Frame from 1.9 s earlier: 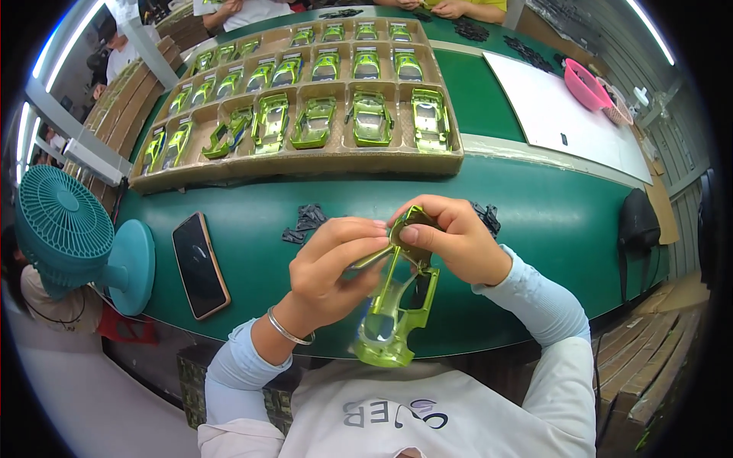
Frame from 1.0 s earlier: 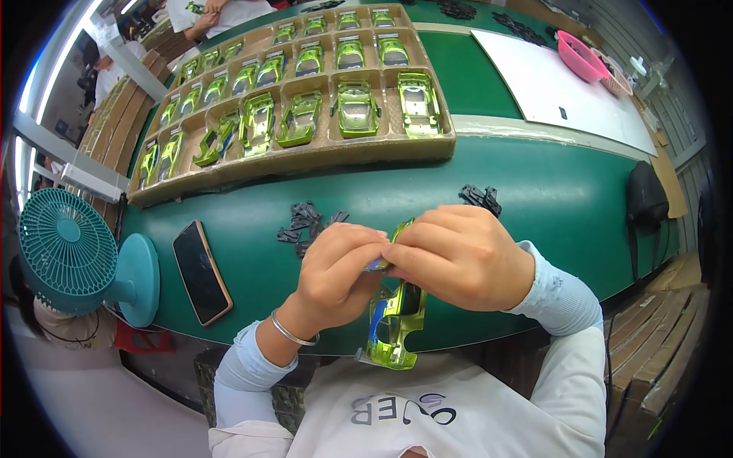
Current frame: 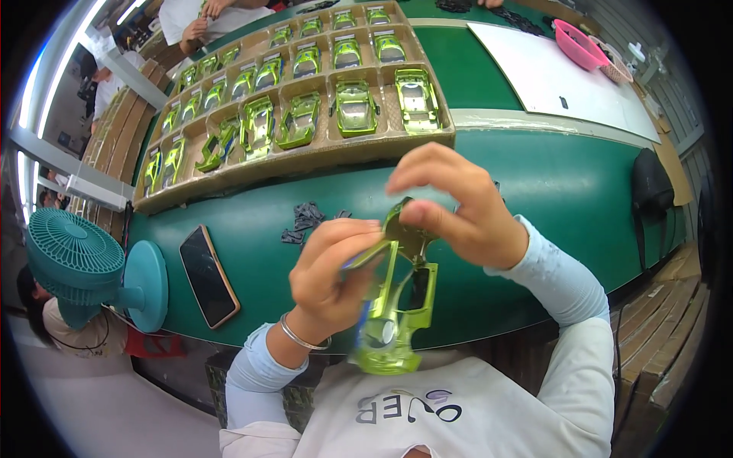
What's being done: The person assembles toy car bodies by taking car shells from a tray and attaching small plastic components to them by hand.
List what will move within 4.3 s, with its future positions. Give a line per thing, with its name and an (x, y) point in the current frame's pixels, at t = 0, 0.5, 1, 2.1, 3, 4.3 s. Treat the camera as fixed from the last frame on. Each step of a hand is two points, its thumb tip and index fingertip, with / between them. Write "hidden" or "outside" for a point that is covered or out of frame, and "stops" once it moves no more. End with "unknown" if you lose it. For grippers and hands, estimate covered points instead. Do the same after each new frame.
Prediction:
green toy car shell: (396, 292) (378, 242) (369, 213) (334, 205) (190, 156) (190, 156)
green toy car shell: (173, 161) (173, 161) (173, 161) (173, 161) (179, 161) (344, 193)
left hand: (378, 256)/(379, 238) (326, 214)/(397, 208) (350, 234)/(359, 189) (305, 197)/(321, 184) (175, 144)/(164, 155) (306, 170)/(365, 171)
right hand: (401, 220)/(396, 196) (416, 184)/(399, 166) (404, 190)/(385, 206) (406, 195)/(392, 193) (403, 230)/(395, 226) (414, 194)/(405, 186)

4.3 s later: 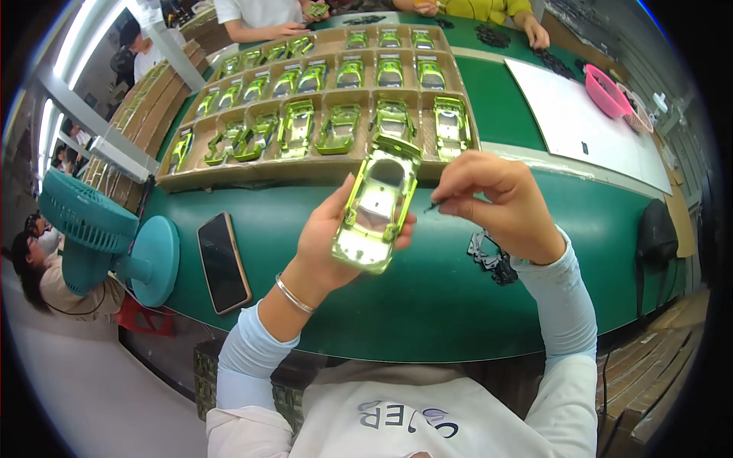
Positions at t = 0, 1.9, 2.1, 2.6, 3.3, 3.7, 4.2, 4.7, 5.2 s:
green toy car shell: (377, 204) (422, 263) (410, 276) (421, 287) (428, 293) (411, 318) (407, 294) (414, 309) (422, 299)
small black plastic part: (435, 206) hidden hidden (403, 244) hidden hidden hidden hidden hidden
left hand: (345, 177)/(400, 187) (398, 244)/(403, 220) (390, 250)/(390, 237) (397, 255)/(393, 245) (392, 259)/(395, 250) (396, 270)/(401, 260) (385, 243)/(390, 229) (392, 257)/(399, 243) (391, 250)/(396, 237)
right hand: (444, 215)/(438, 206) (418, 243)/(431, 237) (415, 257)/(415, 242) (417, 253)/(404, 238) (408, 260)/(412, 250) (388, 319)/(371, 232) (408, 248)/(403, 230) (409, 259)/(410, 245) (403, 253)/(403, 222)

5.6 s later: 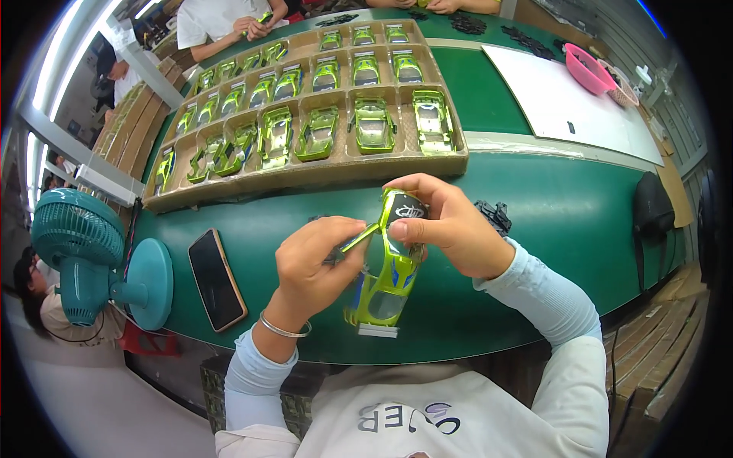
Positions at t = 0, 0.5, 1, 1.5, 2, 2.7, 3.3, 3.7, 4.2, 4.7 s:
green toy car shell: (388, 263) (393, 254) (391, 260) (366, 233) (375, 236) (321, 210) (307, 195) (324, 202) (355, 226) (382, 248)
small black plastic part: hidden hidden hidden hidden (450, 197) (397, 254) (373, 274) (373, 274) (373, 274) hidden
small black plastic part: hidden hidden hidden hidden hidden hidden hidden (465, 236) (443, 222) hidden
left hand: (360, 240)/(359, 224) (367, 257)/(359, 232) (361, 286)/(414, 248) (278, 209)/(372, 196) (358, 255)/(376, 201) (354, 226)/(288, 189) (336, 213)/(296, 177) (351, 223)/(294, 178) (385, 250)/(323, 192) (399, 272)/(369, 224)
right hand: (390, 232)/(382, 196) (396, 239)/(390, 190) (410, 249)/(384, 185) (477, 235)/(466, 225) (461, 204)/(458, 192) (409, 244)/(404, 239) (483, 251)/(476, 238) (470, 238)/(464, 235) (447, 223)/(439, 194) (417, 275)/(394, 255)

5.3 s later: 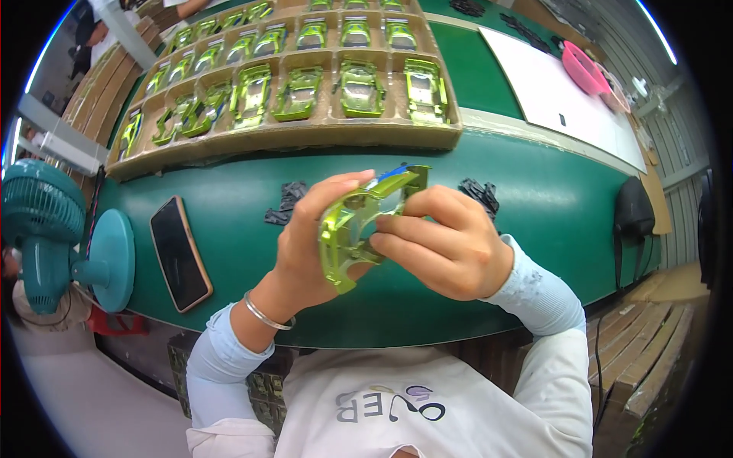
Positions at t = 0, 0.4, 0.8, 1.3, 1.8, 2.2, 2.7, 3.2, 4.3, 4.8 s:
green toy car shell: (366, 223) (343, 226) (320, 225) (299, 217) (327, 226) (331, 205) (351, 285) (367, 284) (368, 289) (376, 253)
small black plastic part: hidden hidden hidden hidden hidden hidden (349, 223) hidden (331, 253) (342, 228)
left hand: (383, 252)/(355, 182) (381, 265)/(341, 183) (362, 267)/(312, 182) (355, 266)/(294, 179) (369, 269)/(302, 174) (344, 239)/(343, 215) (342, 227)/(340, 218) (357, 241)/(366, 220) (360, 244)/(350, 230) (353, 226)/(352, 209)
right hand: (405, 256)/(394, 236) (395, 260)/(401, 254) (384, 274)/(387, 259) (374, 270)/(369, 257) (364, 220)/(355, 220) (361, 245)/(362, 216) (376, 235)/(372, 207) (380, 245)/(383, 227) (387, 206)/(367, 205) (399, 194)/(388, 193)

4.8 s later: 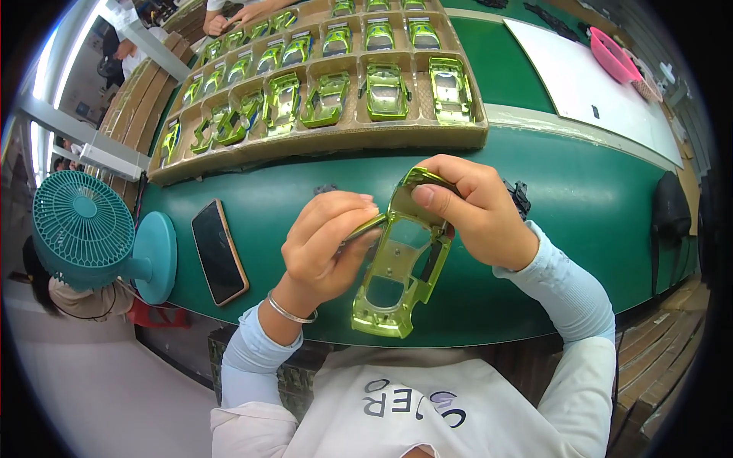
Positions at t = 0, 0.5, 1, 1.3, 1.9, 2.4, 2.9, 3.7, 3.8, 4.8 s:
green toy car shell: (401, 254) (399, 257) (462, 238) (462, 233) (418, 222) (190, 95) (178, 145) stops
green toy car shell: (171, 140) (171, 140) (171, 140) (171, 140) (171, 140) (171, 140) (171, 140) (171, 81) (195, 74) (394, 233)
small black plastic part: hidden hidden hidden hidden hidden (375, 251) (375, 251) (391, 248) (400, 246) (404, 213)
small black plastic part: (362, 230) (361, 220) (385, 221) (389, 215) hidden hidden hidden hidden hidden hidden
left hand: (374, 228)/(370, 212) (375, 232)/(370, 204) (368, 228)/(413, 215) (369, 219)/(410, 218) (378, 224)/(392, 168) (210, 112)/(174, 100) (169, 123)/(163, 128) (179, 81)/(176, 87) (190, 72)/(200, 76) (378, 182)/(428, 208)
right hand: (416, 196)/(409, 195) (414, 187)/(407, 198) (410, 231)/(386, 280) (408, 225)/(384, 278) (448, 156)/(440, 161) (435, 190)/(442, 132) (444, 193)/(441, 156) (406, 254)/(399, 244) (407, 252)/(402, 242) (433, 219)/(427, 208)

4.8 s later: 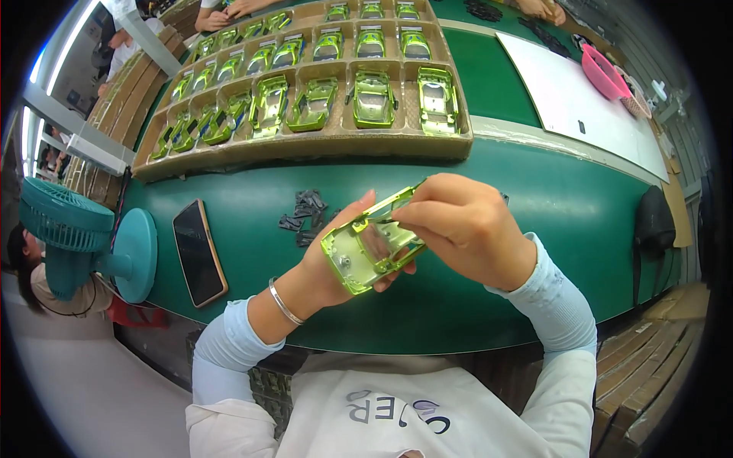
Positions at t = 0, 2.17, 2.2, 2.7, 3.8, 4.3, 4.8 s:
green toy car shell: (376, 240) (435, 278) (436, 280) (431, 268) (429, 289) (425, 276) (414, 290)
small black plastic part: (387, 221) hidden hidden hidden (393, 237) (403, 242) (405, 246)
left hand: (362, 190)/(411, 218) (399, 260)/(398, 249) (399, 262)/(397, 254) (396, 253)/(398, 240) (389, 258)/(390, 238) (380, 260)/(398, 238) (378, 264)/(391, 247)
right hand: (416, 228)/(410, 217) (440, 260)/(444, 254) (441, 262)/(444, 255) (442, 250)/(440, 237) (409, 242)/(401, 228) (430, 249)/(420, 234) (415, 261)/(413, 253)

